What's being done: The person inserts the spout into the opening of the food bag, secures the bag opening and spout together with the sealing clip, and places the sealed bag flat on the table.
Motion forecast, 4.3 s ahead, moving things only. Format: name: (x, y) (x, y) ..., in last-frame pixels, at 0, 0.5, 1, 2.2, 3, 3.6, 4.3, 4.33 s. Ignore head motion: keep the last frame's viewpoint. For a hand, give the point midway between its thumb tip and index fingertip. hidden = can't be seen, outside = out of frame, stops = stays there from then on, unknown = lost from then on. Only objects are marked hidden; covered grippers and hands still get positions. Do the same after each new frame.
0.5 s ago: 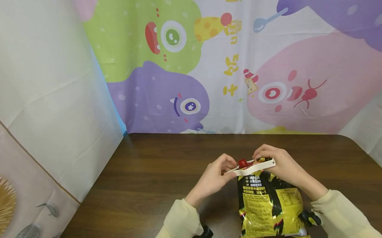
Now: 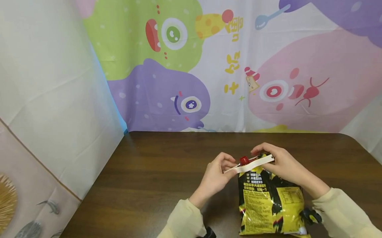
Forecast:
yellow and black snack bag: (270, 200) (267, 195) (263, 193) (261, 192) (260, 189) (257, 188) stops
white sealing clip with red spout: (249, 165) (245, 163) (244, 161) (244, 159) (242, 159) (240, 157) stops
left hand: (232, 163) (229, 162) (228, 161) (229, 160) (228, 159) (227, 158) stops
right hand: (249, 156) (252, 151) (255, 149) (255, 147) (253, 145) (251, 142) stops

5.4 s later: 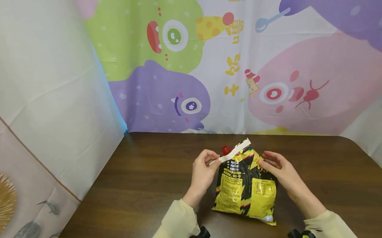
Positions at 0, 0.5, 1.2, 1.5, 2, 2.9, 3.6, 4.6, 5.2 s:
yellow and black snack bag: (246, 184) (241, 181) (233, 180) (233, 180) (235, 179) (237, 179) (236, 181) (237, 183) hidden
white sealing clip with red spout: (230, 154) (226, 152) (219, 149) (217, 149) (216, 151) (217, 150) (216, 153) (218, 156) hidden
left hand: (217, 156) (211, 155) (204, 154) (203, 154) (206, 161) (212, 177) (214, 179) (213, 180) unknown
right hand: (257, 154) (252, 168) (243, 179) (243, 178) (244, 178) (247, 173) (247, 175) (252, 177) unknown

